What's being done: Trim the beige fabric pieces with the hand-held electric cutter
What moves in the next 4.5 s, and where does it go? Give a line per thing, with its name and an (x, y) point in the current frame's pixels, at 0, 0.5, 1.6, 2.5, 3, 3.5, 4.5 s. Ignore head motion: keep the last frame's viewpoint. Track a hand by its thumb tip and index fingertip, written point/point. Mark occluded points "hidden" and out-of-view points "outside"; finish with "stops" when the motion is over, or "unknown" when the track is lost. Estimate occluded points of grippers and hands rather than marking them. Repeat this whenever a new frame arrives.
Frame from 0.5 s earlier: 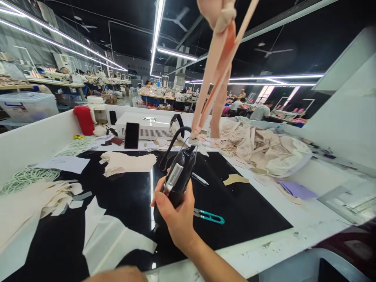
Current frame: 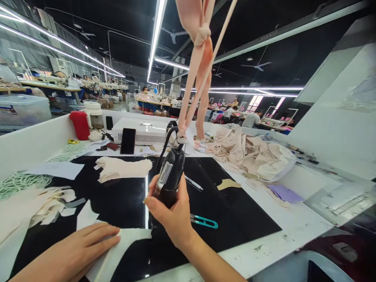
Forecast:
black hand-held electric cutter: (170, 177) (172, 180) (180, 190) (181, 193) (181, 193) (178, 190) (173, 185)
beige fabric piece: (112, 247) (120, 245) (119, 229) stops
left hand: (96, 249)/(119, 240) (109, 251)/(118, 240) (138, 253)/(144, 252) (145, 253)/(145, 247) (146, 254)/(145, 246) (144, 257)/(146, 245) (135, 255)/(145, 245)
right hand: (141, 201)/(160, 182) (146, 190)/(162, 183) (157, 200)/(168, 185) stops

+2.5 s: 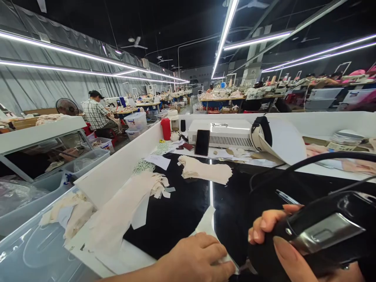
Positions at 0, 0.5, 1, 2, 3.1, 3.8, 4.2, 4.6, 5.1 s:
black hand-held electric cutter: (320, 235) (320, 234) (316, 228) (307, 216) (297, 213) (315, 224) (298, 212) (295, 205) (294, 213)
beige fabric piece: (209, 231) (209, 231) (210, 231) (213, 233) (213, 244) (216, 258) (214, 260) (214, 262) (218, 269)
left hand: (235, 274)/(233, 266) (237, 277)/(234, 266) (232, 277)/(233, 264) (224, 268)/(236, 266) outside/(237, 274) (221, 272)/(227, 269) (222, 274)/(227, 270) (223, 279)/(229, 269) outside/(235, 279)

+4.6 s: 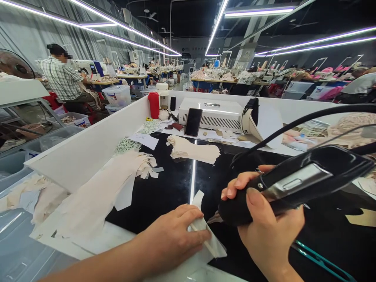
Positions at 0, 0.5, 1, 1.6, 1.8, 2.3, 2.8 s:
black hand-held electric cutter: (291, 183) (291, 191) (308, 201) (307, 204) (304, 202) (292, 191) (283, 184)
beige fabric piece: (203, 237) (206, 243) (196, 258) (200, 259) stops
left hand: (204, 244)/(210, 235) (212, 263)/(215, 242) (201, 227)/(205, 225) (198, 258)/(206, 237) (199, 260)/(207, 239) (202, 261)/(208, 239) (203, 260)/(208, 239)
right hand: (243, 183)/(260, 171) (242, 189)/(258, 176) (252, 200)/(266, 184) (252, 201)/(268, 186) (252, 199)/(267, 185) (241, 188)/(258, 177) (234, 180)/(253, 171)

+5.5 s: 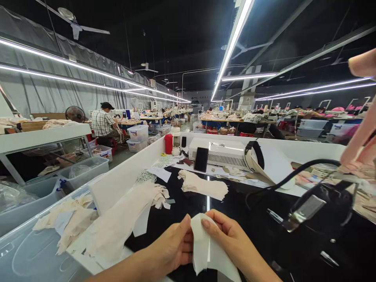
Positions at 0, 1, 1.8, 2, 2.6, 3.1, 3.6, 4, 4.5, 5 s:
beige fabric piece: (209, 249) (208, 238) (202, 232) (202, 232) (201, 223) (200, 210) (202, 205) (203, 205) (203, 207) (207, 187)
left hand: (192, 213)/(209, 236) (203, 210)/(203, 227) (197, 202)/(191, 219) (197, 203)/(188, 219) (193, 194)/(183, 208) (186, 183)/(177, 195) (184, 180)/(174, 191) (185, 180)/(175, 191) (183, 181)/(174, 192) (191, 170)/(187, 168)
right hand: (201, 217)/(202, 232) (200, 210)/(203, 227) (196, 210)/(201, 225) (196, 209)/(201, 225) (199, 206)/(202, 220) (207, 204)/(214, 213) (214, 201)/(218, 207) (217, 199)/(219, 204) (219, 202)/(220, 204) (227, 180)/(228, 180)

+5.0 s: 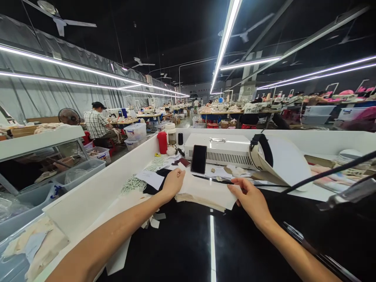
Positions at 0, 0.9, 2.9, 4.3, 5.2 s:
beige fabric piece: hidden hidden (165, 257) outside outside
left hand: (187, 172)/(183, 169) (147, 185)/(142, 189) (172, 240)/(168, 245) (186, 251)/(184, 260) outside
right hand: (229, 184)/(230, 182) (224, 200)/(221, 198) (214, 237)/(219, 227) unknown

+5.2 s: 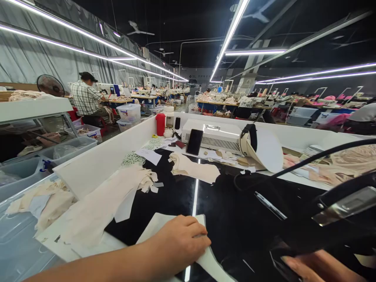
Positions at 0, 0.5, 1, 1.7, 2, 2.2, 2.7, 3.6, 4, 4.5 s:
black hand-held electric cutter: (335, 215) (283, 190) (261, 179) (259, 180) (258, 184) (257, 184) stops
beige fabric piece: (188, 247) (179, 240) (184, 247) (181, 243) (181, 241) (180, 239) (179, 243) stops
left hand: (204, 248)/(208, 247) (214, 249)/(212, 242) (217, 254)/(215, 242) (216, 250)/(216, 241) (214, 251)/(214, 241) stops

